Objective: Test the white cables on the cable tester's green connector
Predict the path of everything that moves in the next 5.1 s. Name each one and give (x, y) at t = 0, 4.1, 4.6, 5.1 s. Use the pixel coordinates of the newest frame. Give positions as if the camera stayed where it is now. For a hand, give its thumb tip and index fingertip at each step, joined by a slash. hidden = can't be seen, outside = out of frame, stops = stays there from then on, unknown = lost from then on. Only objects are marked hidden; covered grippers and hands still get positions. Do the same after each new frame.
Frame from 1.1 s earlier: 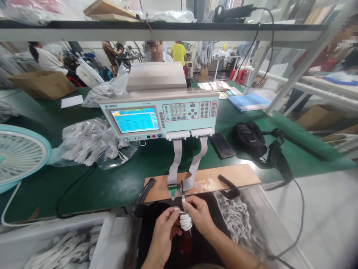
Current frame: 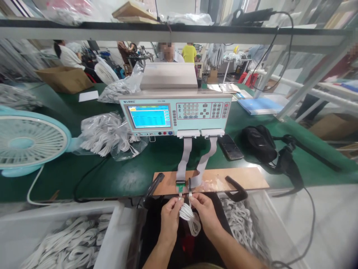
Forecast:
coiled white cable: (189, 217) (190, 219) (191, 228) hidden
coiled white cable: hidden hidden (178, 234) (193, 241)
coiled white cable: hidden hidden (175, 252) (182, 255)
right hand: (190, 197)/(190, 202) (191, 196)/(191, 205) (189, 204)/(192, 210) (228, 223)/(225, 217)

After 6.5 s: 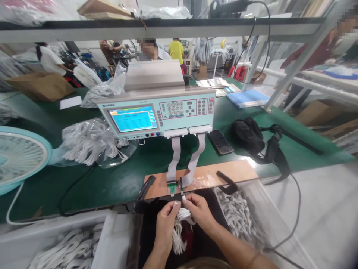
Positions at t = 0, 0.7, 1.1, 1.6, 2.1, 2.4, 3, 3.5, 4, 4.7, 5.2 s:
coiled white cable: (185, 217) (183, 215) (182, 215) (182, 216) (182, 215) (181, 213) (207, 226) hidden hidden hidden hidden
coiled white cable: (178, 239) (169, 228) (169, 227) (172, 227) (173, 227) (173, 221) (175, 239) (183, 228) (191, 232) (181, 223) (181, 213)
left hand: (180, 203)/(181, 204) (174, 200)/(176, 207) (174, 200)/(176, 207) (174, 199)/(176, 205) (174, 194)/(177, 203) (173, 193)/(174, 204) (169, 204)/(176, 210) (166, 201)/(170, 207) (192, 235)/(195, 237) (178, 214)/(180, 212) (177, 203)/(179, 202)
right hand: (183, 199)/(185, 206) (180, 197)/(182, 203) (180, 197)/(180, 202) (179, 196)/(179, 201) (180, 197)/(177, 202) (179, 198)/(177, 201) (202, 207)/(207, 214) (192, 243)/(187, 225) (194, 249)/(192, 237) (186, 211)/(185, 217) (182, 199)/(180, 206)

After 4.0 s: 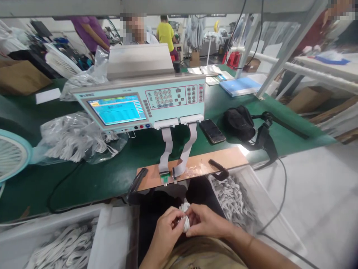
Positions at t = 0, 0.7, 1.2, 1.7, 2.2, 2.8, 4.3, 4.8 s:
coiled white cable: (185, 217) (175, 209) (175, 200) (175, 199) (178, 202) (175, 203) (177, 196) (172, 202)
left hand: (186, 219)/(188, 221) (171, 202)/(174, 200) (170, 192)/(173, 190) (171, 191)/(173, 199) (166, 189)/(171, 193) (166, 189)/(171, 193) outside unknown
right hand: (187, 231)/(186, 221) (179, 198)/(178, 204) (175, 188)/(173, 194) (176, 188)/(175, 195) (172, 185)/(174, 194) (172, 185)/(172, 194) (173, 187)/(175, 184) (170, 186)/(171, 189)

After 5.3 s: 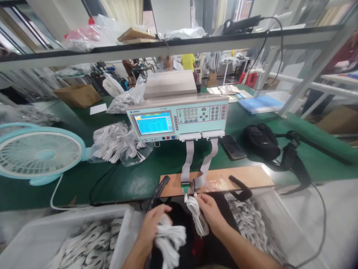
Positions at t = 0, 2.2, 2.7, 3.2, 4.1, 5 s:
coiled white cable: (174, 234) hidden hidden hidden (193, 216) (191, 212)
coiled white cable: (167, 251) hidden hidden hidden (181, 244) (195, 239)

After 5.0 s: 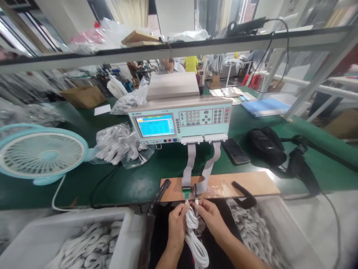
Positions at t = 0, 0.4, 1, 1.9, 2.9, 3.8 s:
coiled white cable: (196, 249) (188, 231) (189, 234) outside (199, 223) (197, 221)
left hand: (189, 205)/(192, 212) (190, 201)/(191, 211) (191, 201)/(192, 210) (220, 231)/(218, 239) (194, 210)/(194, 212) (189, 206)/(192, 214)
right hand: (195, 205)/(193, 208) (195, 204)/(193, 210) (195, 205)/(194, 210) outside (197, 205)/(197, 212) (195, 201)/(196, 208)

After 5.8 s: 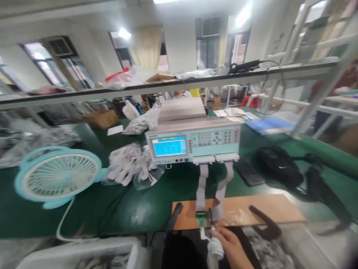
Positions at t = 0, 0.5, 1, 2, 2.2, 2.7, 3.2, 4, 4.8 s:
coiled white cable: (214, 251) (221, 260) outside hidden hidden hidden hidden hidden hidden
coiled white cable: hidden hidden hidden outside outside outside outside (216, 257) (219, 255)

